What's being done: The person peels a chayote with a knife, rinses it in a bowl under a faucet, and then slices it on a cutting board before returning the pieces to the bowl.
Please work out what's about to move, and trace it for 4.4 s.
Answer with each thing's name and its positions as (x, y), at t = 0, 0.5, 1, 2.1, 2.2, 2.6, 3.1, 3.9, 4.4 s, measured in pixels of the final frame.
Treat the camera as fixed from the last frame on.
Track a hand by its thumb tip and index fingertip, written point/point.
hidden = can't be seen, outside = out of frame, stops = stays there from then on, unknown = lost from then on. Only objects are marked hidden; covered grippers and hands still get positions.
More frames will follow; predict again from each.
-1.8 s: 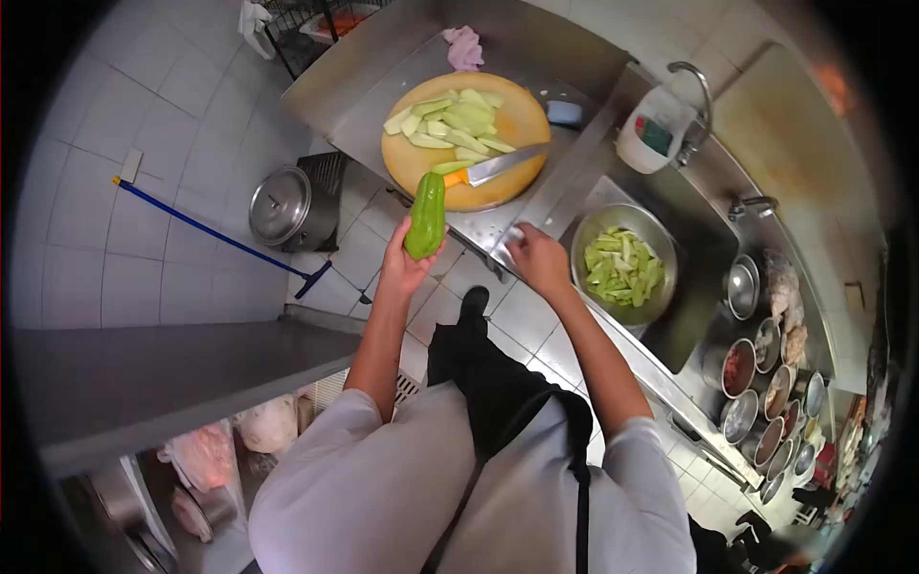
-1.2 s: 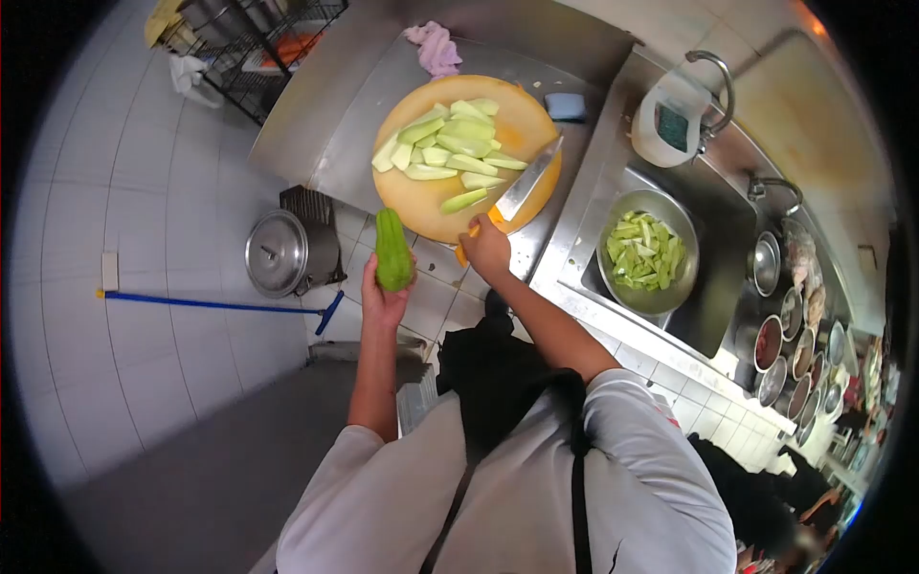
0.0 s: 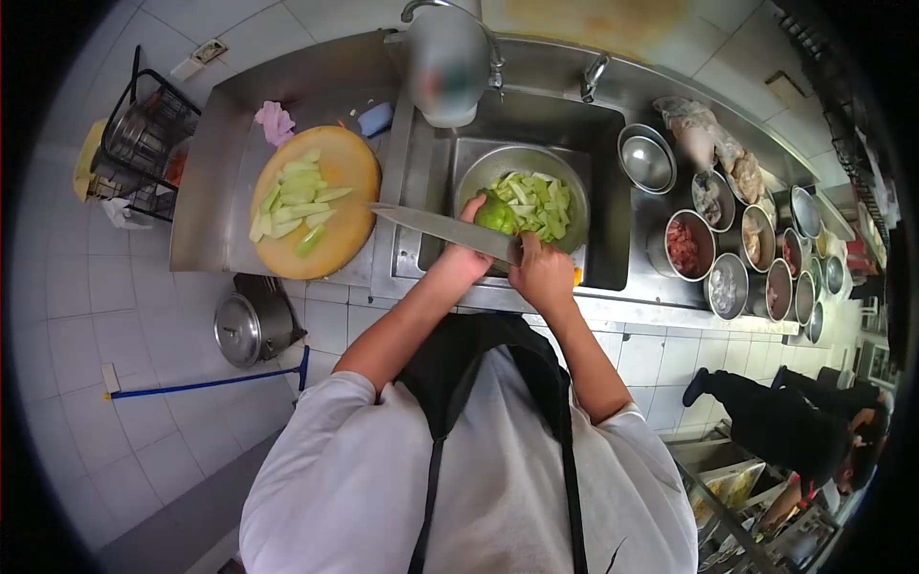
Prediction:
green chayote: (495, 215) (485, 228) (502, 242) (497, 239) (495, 238) (489, 229) (490, 236) (493, 233) (483, 224)
large knife with orange handle: (467, 235) (540, 216) (498, 228) (504, 219) (513, 212) (530, 208) (494, 216) (493, 218) (520, 212)
left hand: (481, 194)/(499, 201) (472, 201)/(494, 215) (494, 207)/(508, 216) (487, 211)/(510, 229) (487, 211)/(509, 229) (478, 205)/(502, 221) (477, 208)/(503, 224) (483, 199)/(501, 208) (472, 200)/(496, 214)
right hand: (518, 253)/(524, 238) (562, 249)/(568, 246) (539, 255)/(547, 253) (539, 251)/(546, 249) (542, 244)/(548, 244) (557, 244)/(562, 247) (535, 249)/(544, 244) (533, 250)/(541, 253) (554, 246)/(560, 246)

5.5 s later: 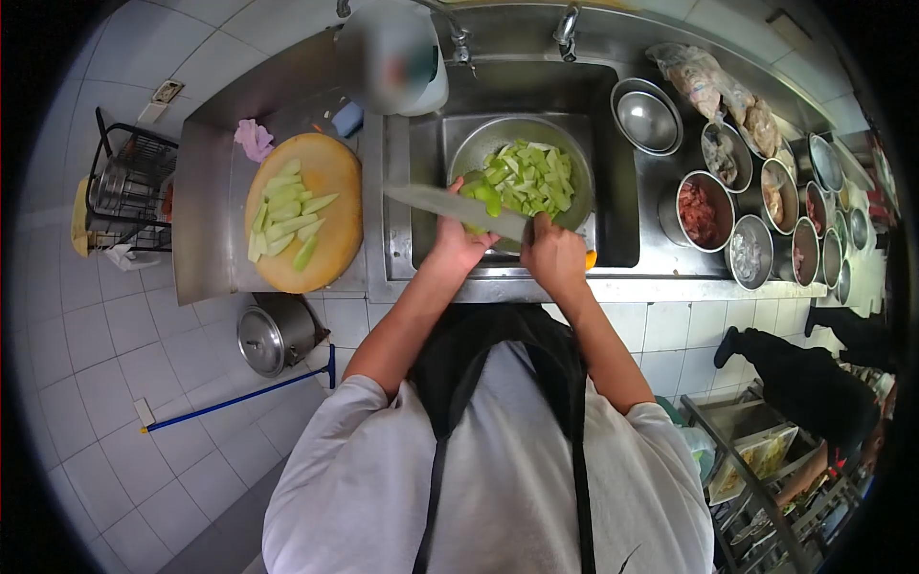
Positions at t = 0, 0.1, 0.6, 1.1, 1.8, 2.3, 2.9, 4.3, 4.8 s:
green chayote: (481, 199) (472, 208) (483, 205) (486, 199) (481, 216) (465, 217) (478, 220) (478, 216) (480, 205)
large knife with orange handle: (478, 215) (512, 193) (469, 213) (473, 203) (482, 208) (501, 193) (504, 210) (503, 194) (454, 231)
left hand: (454, 178)/(483, 188) (450, 181)/(484, 191) (463, 183)/(487, 188) (464, 181)/(484, 186) (462, 185)/(491, 185) (443, 193)/(477, 199) (459, 195)/(488, 202) stops
right hand: (529, 242)/(540, 233) (549, 235)/(559, 232) (522, 240)/(531, 235) (525, 234)/(535, 231) (526, 235)/(536, 233) (543, 226)/(552, 227) (542, 238)/(552, 237) (545, 232)/(556, 230) (520, 246)/(530, 244)

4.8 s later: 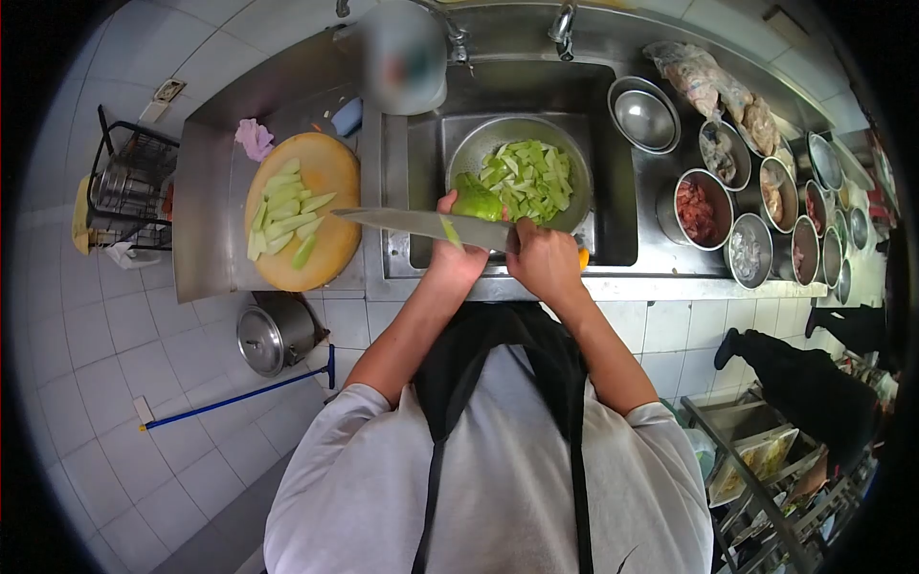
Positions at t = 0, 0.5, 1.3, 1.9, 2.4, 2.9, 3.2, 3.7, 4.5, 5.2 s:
green chayote: (477, 202) (458, 211) (453, 222) (469, 222) (469, 204) (473, 210) (475, 201) (467, 217) (459, 220) (479, 204)
large knife with orange handle: (451, 228) (510, 189) (497, 199) (525, 210) (463, 224) (503, 188) (452, 230) (506, 185) (515, 192) (459, 232)
left hand: (450, 190)/(476, 186) (439, 190)/(466, 191) (431, 198)/(464, 202) (451, 200)/(480, 205) (445, 183)/(474, 185) (449, 183)/(478, 184) (452, 179)/(477, 178) (447, 185)/(478, 193) (439, 189)/(471, 196) (456, 186)/(487, 186)
right hand: (516, 243)/(527, 241) (545, 235)/(552, 236) (542, 226)/(550, 225) (563, 227)/(570, 230) (518, 241)/(530, 238) (541, 229)/(552, 226) (516, 244)/(527, 238) (545, 225)/(552, 222) (552, 225)/(559, 224) (520, 243)/(530, 241)

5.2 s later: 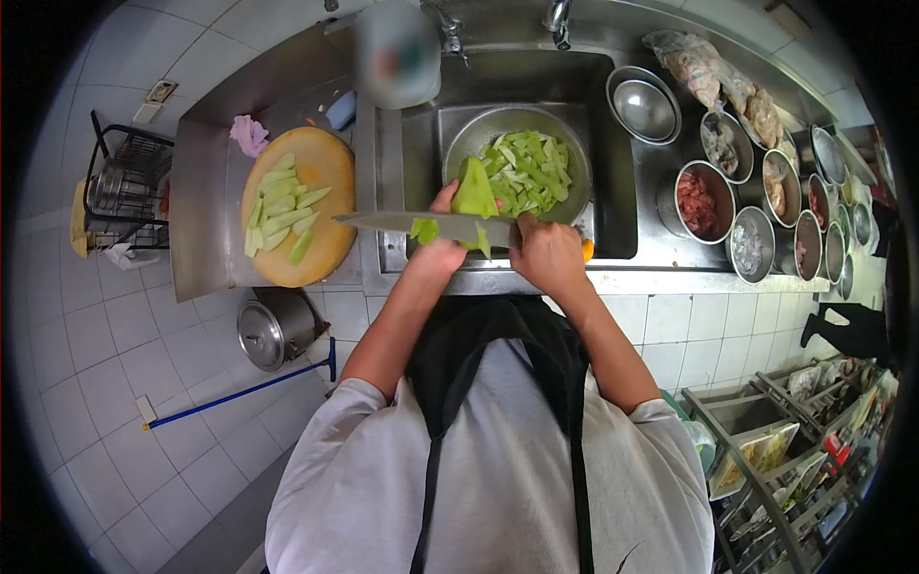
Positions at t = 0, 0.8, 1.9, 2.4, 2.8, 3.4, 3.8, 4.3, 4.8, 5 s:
green chayote: (474, 198) (472, 216) (461, 208) (476, 205) (453, 217) (471, 203) (462, 223) stops
large knife with orange handle: (452, 227) (517, 173) (525, 185) (443, 241) (508, 188) (442, 224) (520, 182) (466, 190) (463, 203) (485, 188)
left hand: (449, 180)/(481, 179) (455, 189)/(485, 196) (439, 177)/(470, 176) (456, 176)/(481, 185) (437, 192)/(460, 197) (447, 186)/(468, 185) (444, 195)/(470, 200) (455, 189)/(480, 194) stops
right hand: (516, 238)/(526, 236) (557, 210)/(564, 216) (557, 222)/(562, 224) (512, 247)/(522, 240) (547, 233)/(557, 233) (508, 236)/(518, 238) (544, 215)/(551, 218) (521, 221)/(531, 218) (519, 226)/(530, 220) (535, 218)/(545, 214)

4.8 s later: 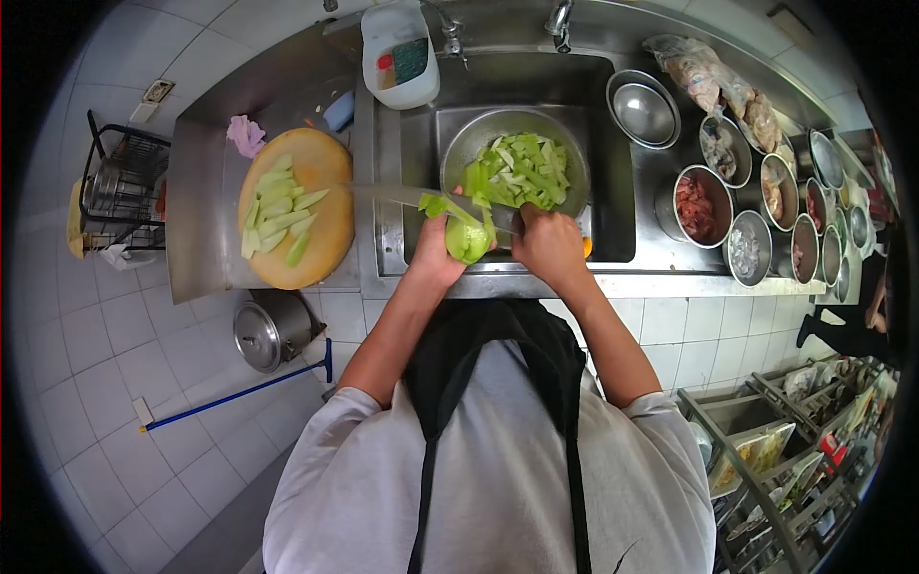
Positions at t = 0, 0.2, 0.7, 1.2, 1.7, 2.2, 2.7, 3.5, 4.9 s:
green chayote: (470, 232) (468, 226) (465, 217) (476, 207) (464, 216) (473, 211) (471, 203) (440, 212) (359, 217)
large knife with orange handle: (462, 207) (485, 192) (542, 192) (447, 240) (500, 187) (461, 215) (448, 213) (472, 174) (465, 208)
left hand: (448, 194)/(474, 196) (452, 193)/(478, 199) (447, 186)/(475, 190) (459, 176)/(486, 187) (440, 185)/(465, 187) (448, 185)/(466, 183) (451, 179)/(470, 176) (425, 187)/(451, 198) (343, 193)/(377, 199)
right hand: (518, 230)/(529, 224) (534, 222)/(544, 218) (569, 224)/(573, 226) (514, 252)/(524, 245) (543, 234)/(555, 233) (520, 240)/(531, 236) (506, 242)/(516, 235) (470, 234)/(478, 243) (480, 254)/(495, 256)

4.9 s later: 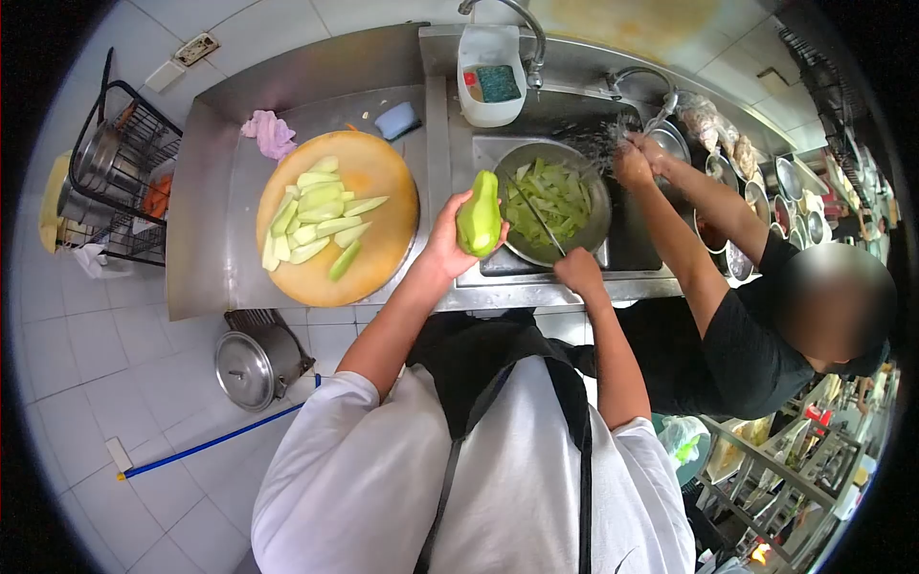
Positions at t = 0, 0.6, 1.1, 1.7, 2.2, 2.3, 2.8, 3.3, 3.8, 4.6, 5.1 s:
green chayote: (480, 217) (473, 221) (483, 220) (475, 223) (478, 218) (479, 224) (517, 212) (525, 221) (541, 235) stops
large knife with orange handle: (543, 222) (450, 251) (462, 235) (495, 227) (462, 235) (519, 213) (487, 228) (533, 217) (547, 219) (584, 198) (536, 211)
left hand: (468, 190)/(498, 201) (458, 194)/(483, 206) (456, 203)/(482, 208) (460, 194)/(482, 203) (455, 199)/(477, 208) (464, 198)/(483, 210) (502, 190)/(519, 199) (513, 188)/(529, 197) (533, 200)/(553, 211) stops
right hand: (560, 264)/(567, 266) (509, 261)/(518, 261) (518, 257)/(526, 256) (521, 260)/(529, 259) (522, 258)/(529, 259) (547, 258)/(554, 260) (545, 252)/(553, 260) (567, 253)/(570, 255) (577, 249)/(583, 250) (592, 239)/(591, 242) (577, 247)/(583, 246)

